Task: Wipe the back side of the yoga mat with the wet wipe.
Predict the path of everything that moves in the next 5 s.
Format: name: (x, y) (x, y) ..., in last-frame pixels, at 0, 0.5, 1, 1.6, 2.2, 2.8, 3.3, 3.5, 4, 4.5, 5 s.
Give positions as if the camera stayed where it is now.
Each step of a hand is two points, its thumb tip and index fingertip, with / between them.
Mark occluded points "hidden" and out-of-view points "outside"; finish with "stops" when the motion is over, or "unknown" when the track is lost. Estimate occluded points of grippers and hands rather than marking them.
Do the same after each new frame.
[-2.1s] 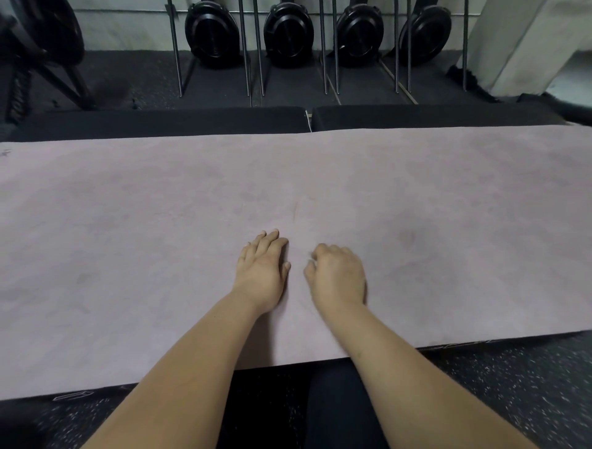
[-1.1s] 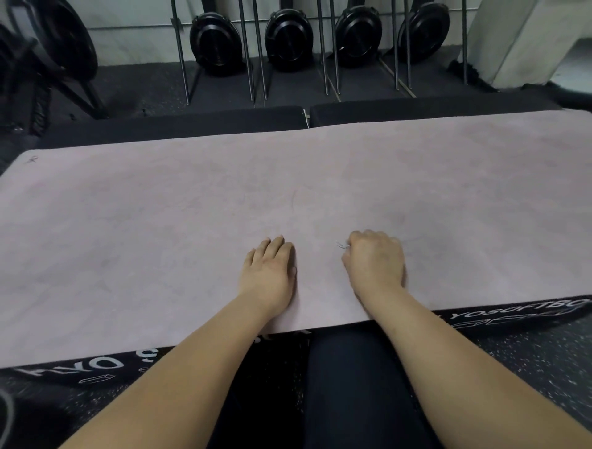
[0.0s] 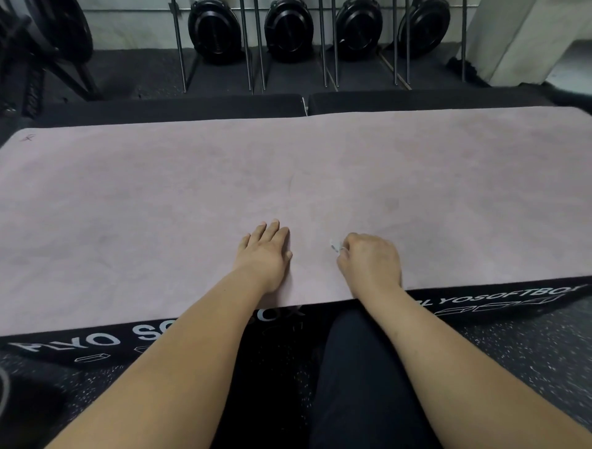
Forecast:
crumpled white wet wipe: (338, 247) (318, 264) (308, 283) (351, 269) (383, 264) (386, 247) (396, 229) (357, 238) (378, 221) (383, 215) (365, 208)
left hand: (286, 247)/(283, 224) (286, 248)/(284, 225) (286, 248)/(284, 226) (309, 256)/(308, 231) (344, 262)/(328, 233) (341, 264)/(330, 232) (341, 265)/(330, 234) (343, 266)/(331, 237) (334, 242)/(326, 240) (328, 239)/(321, 241) (329, 229)/(322, 211)
right hand: (349, 255)/(351, 258) (328, 279)/(328, 279) (316, 289)/(314, 291) (356, 278)/(359, 270) (383, 272)/(383, 264) (389, 256)/(389, 252) (404, 234)/(404, 234) (362, 244)/(362, 242) (385, 227)/(385, 227) (391, 216)/(393, 219) (372, 213)/(376, 213)

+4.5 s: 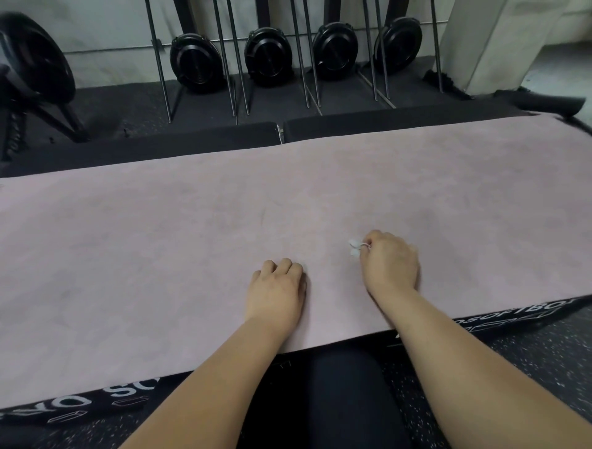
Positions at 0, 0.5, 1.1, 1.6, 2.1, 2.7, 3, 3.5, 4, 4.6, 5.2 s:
crumpled white wet wipe: (357, 246) (339, 239) (326, 237) (302, 243) (329, 217) (320, 206) (325, 197) (302, 197) (300, 190) (339, 180) (339, 178)
left hand: (300, 277)/(295, 279) (303, 265)/(295, 246) (301, 256)/(292, 239) (294, 245)/(288, 245) (285, 227)/(286, 227) (288, 229)/(289, 219) (289, 230)/(290, 220) (290, 229)/(291, 219) (291, 229)/(291, 218) (295, 215)/(292, 207) (306, 206)/(301, 199)
right hand: (365, 247)/(368, 250) (346, 244)/(351, 244) (331, 240)/(334, 239) (308, 249)/(310, 248) (334, 221)/(337, 222) (321, 206)/(325, 207) (326, 197)/(330, 198) (301, 198)/(306, 197) (302, 190)/(306, 189) (343, 176)/(343, 179) (337, 180)/(340, 177)

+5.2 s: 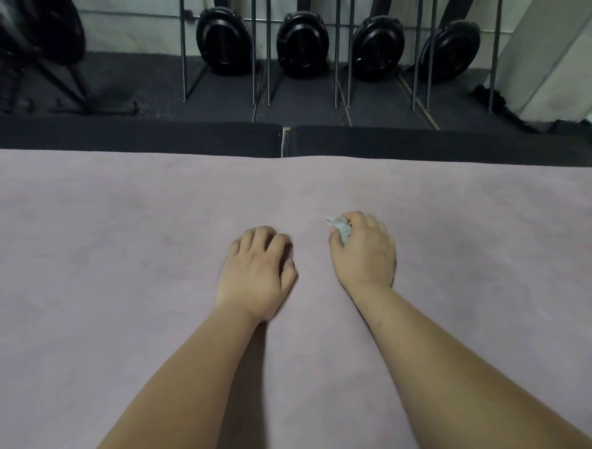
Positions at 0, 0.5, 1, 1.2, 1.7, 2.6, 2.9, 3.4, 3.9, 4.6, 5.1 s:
crumpled white wet wipe: (341, 227) (338, 224) (321, 209) (349, 199) (299, 218) (349, 185) (296, 199) (296, 183) (303, 165) (315, 166) (347, 165)
left hand: (287, 261)/(282, 247) (285, 260)/(281, 248) (284, 261)/(281, 249) (285, 261)/(281, 249) (286, 260)/(282, 249) (286, 261)/(282, 249) (290, 248)/(281, 241) (307, 228)/(293, 221) stops
right hand: (338, 230)/(344, 225) (339, 227)/(345, 224) (323, 211)/(329, 214) (356, 203)/(353, 206) (308, 219)/(305, 218) (368, 194)/(361, 188) (314, 202)/(306, 198) (305, 181)/(305, 182) (314, 166)/(312, 165) (329, 164)/(325, 162) (362, 171)/(354, 166)

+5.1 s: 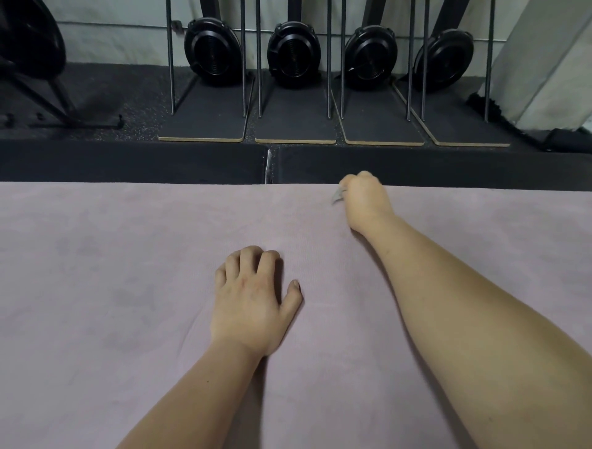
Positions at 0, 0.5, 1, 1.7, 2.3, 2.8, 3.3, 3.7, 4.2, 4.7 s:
crumpled white wet wipe: (339, 194) (366, 201) (368, 203) (371, 205) (388, 210) (410, 217) (393, 230) (354, 247) (417, 247) (359, 260)
left hand: (293, 282)/(275, 267) (292, 282)/(276, 266) (293, 281)/(275, 266) (293, 281)/(275, 265) (292, 281)/(275, 265) (292, 281)/(276, 265) (292, 282)/(275, 267) (294, 282)/(276, 267) (350, 342)/(343, 316) (345, 339)/(343, 320)
right hand: (356, 201)/(347, 196) (378, 219)/(377, 200) (385, 210)/(376, 212) (383, 205)/(370, 196) (402, 216)/(384, 208) (415, 218)/(410, 214) (408, 239)/(396, 237) (359, 251)/(346, 248) (431, 264)/(419, 257) (373, 274)/(359, 268)

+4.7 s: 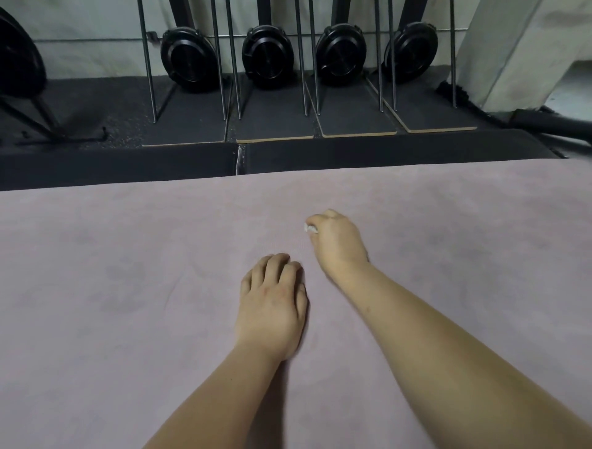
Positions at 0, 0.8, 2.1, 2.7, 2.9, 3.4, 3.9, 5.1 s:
crumpled white wet wipe: (310, 228) (358, 232) (368, 229) (392, 247) (325, 266) (382, 277) (364, 266) (330, 294)
left hand: (296, 286)/(295, 273) (297, 288)/(295, 274) (297, 289)/(294, 275) (297, 289)/(294, 274) (297, 287)/(294, 274) (298, 300)/(295, 284) (309, 315)/(303, 299) (309, 316)/(302, 299)
right hand: (321, 238)/(310, 234) (369, 242)/(361, 235) (376, 237)/(371, 230) (399, 255)/(393, 252) (332, 276)/(325, 270) (399, 284)/(392, 281) (374, 275)/(364, 270) (337, 299)/(327, 287)

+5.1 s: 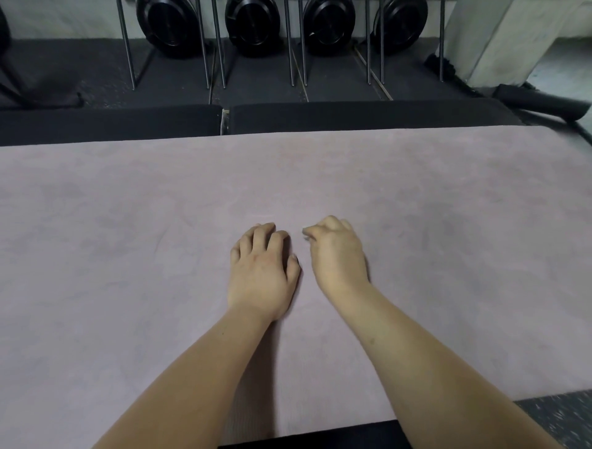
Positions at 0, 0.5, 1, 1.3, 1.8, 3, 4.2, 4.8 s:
crumpled white wet wipe: (307, 238) (306, 250) (326, 254) (348, 256) (315, 275) (339, 293) (350, 323) (349, 312)
left hand: (289, 256)/(282, 243) (288, 256)/(282, 244) (288, 256)/(283, 244) (288, 256)/(282, 243) (288, 258)/(283, 241) (286, 284)/(282, 267) (287, 288)/(283, 269) (288, 296)/(282, 272)
right hand: (313, 241)/(305, 232) (311, 255)/(302, 247) (328, 260)/(320, 251) (350, 261)/(344, 254) (316, 278)/(310, 270) (344, 300)/(339, 290) (361, 326)/(352, 316) (351, 312)/(352, 310)

